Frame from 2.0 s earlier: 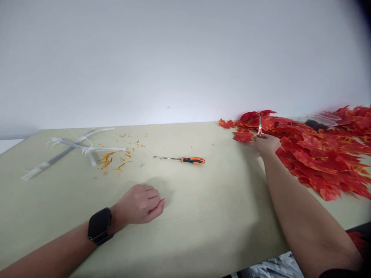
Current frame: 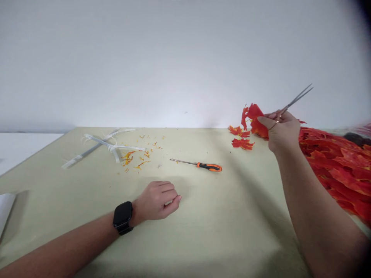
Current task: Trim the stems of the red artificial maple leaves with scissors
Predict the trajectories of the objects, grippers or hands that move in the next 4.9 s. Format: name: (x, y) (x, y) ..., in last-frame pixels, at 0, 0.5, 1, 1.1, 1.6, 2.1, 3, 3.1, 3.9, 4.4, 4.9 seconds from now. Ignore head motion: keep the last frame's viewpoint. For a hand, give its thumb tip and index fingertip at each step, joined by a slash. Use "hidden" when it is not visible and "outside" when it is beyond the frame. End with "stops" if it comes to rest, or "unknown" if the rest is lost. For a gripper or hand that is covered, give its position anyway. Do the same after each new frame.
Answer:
small rose-gold scissors: (285, 109) (197, 134) (193, 146) (193, 148) (174, 173) (167, 172) (166, 174) (166, 173) (174, 167) (173, 169) (181, 157)
red maple sprig with two large leaves: (258, 121) (170, 187) (160, 175) (156, 174) (164, 183) (159, 184) (161, 187) (161, 186) (160, 180) (165, 176) (163, 181)
left hand: (178, 196)/(172, 206) (164, 160)/(175, 169) (164, 170)/(162, 172) (160, 172)/(159, 168) (172, 173)/(168, 179) (174, 175)/(167, 181) (174, 177)/(169, 183) (172, 176)/(169, 183) (166, 169)/(164, 180) (164, 166)/(158, 181) (166, 165)/(164, 178)
right hand: (257, 118)/(270, 119) (185, 158)/(190, 151) (183, 150)/(189, 158) (184, 152)/(191, 161) (180, 181)/(181, 185) (174, 180)/(172, 187) (177, 179)/(176, 182) (177, 178)/(178, 182) (181, 171)/(180, 176) (182, 174)/(182, 177) (184, 167)/(186, 171)

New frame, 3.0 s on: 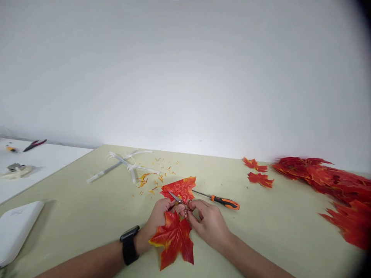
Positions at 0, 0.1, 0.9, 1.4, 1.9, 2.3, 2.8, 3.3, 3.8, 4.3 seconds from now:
small rose-gold scissors: (180, 203) (180, 203) (189, 197) (188, 199) (197, 187) (199, 194) (200, 194) (200, 196) (202, 191) (212, 187)
red maple sprig with two large leaves: (176, 219) (176, 218) (174, 210) (180, 207) (179, 212) (180, 218) (178, 215) (180, 215) (179, 220) (180, 227)
left hand: (190, 209)/(183, 215) (188, 208)/(184, 215) (181, 198)/(177, 210) (180, 194)/(172, 211) (182, 195)/(179, 209) (185, 198)/(183, 209) (182, 195)/(180, 207) (183, 198)/(179, 210) (183, 201)/(179, 213) (186, 208)/(180, 218)
right hand: (192, 211)/(190, 215) (192, 211)/(192, 215) (196, 203)/(196, 208) (198, 207)/(198, 210) (200, 198)/(202, 204) (198, 202)/(204, 214) (199, 201)/(206, 214) (200, 203)/(207, 215) (200, 199)/(204, 212) (207, 193)/(204, 200)

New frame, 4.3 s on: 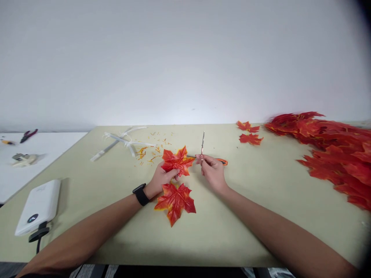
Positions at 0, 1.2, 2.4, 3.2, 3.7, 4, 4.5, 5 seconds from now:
small rose-gold scissors: (202, 150) (190, 160) (186, 166) stops
left hand: (180, 169)/(176, 176) (182, 167)/(180, 174) (175, 160)/(179, 170) stops
right hand: (198, 155)/(196, 161) (190, 167)/(192, 174) (190, 175)/(201, 178) (189, 175)/(198, 180) stops

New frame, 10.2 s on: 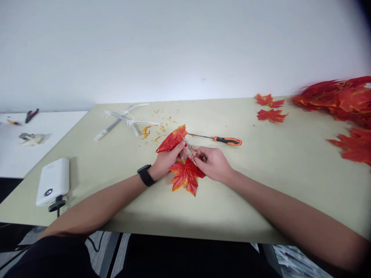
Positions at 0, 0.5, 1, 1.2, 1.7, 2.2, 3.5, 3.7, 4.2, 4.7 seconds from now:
small rose-gold scissors: (191, 148) (191, 148) (190, 148) (191, 146) (195, 142) (193, 144) (194, 149) stops
red maple sprig with two large leaves: (181, 159) (181, 159) (181, 159) (182, 157) (186, 154) (185, 154) (190, 167) stops
left hand: (185, 141)/(186, 153) (184, 141)/(185, 153) (185, 141)/(186, 151) (186, 142)/(185, 149) (164, 189)/(151, 176) (185, 134)/(187, 122) (188, 141)/(187, 144) stops

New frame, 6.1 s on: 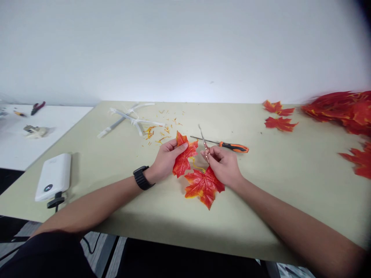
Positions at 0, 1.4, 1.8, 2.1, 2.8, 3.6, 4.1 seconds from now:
small rose-gold scissors: (205, 146) (196, 155) (196, 156) (195, 156) (194, 155) (194, 155) (199, 151)
right hand: (204, 152)/(213, 161) (202, 166)/(208, 170) (201, 166)/(207, 170) (200, 167)/(205, 171) (200, 167)/(206, 172) (200, 166)/(206, 172) (200, 162)/(210, 168)

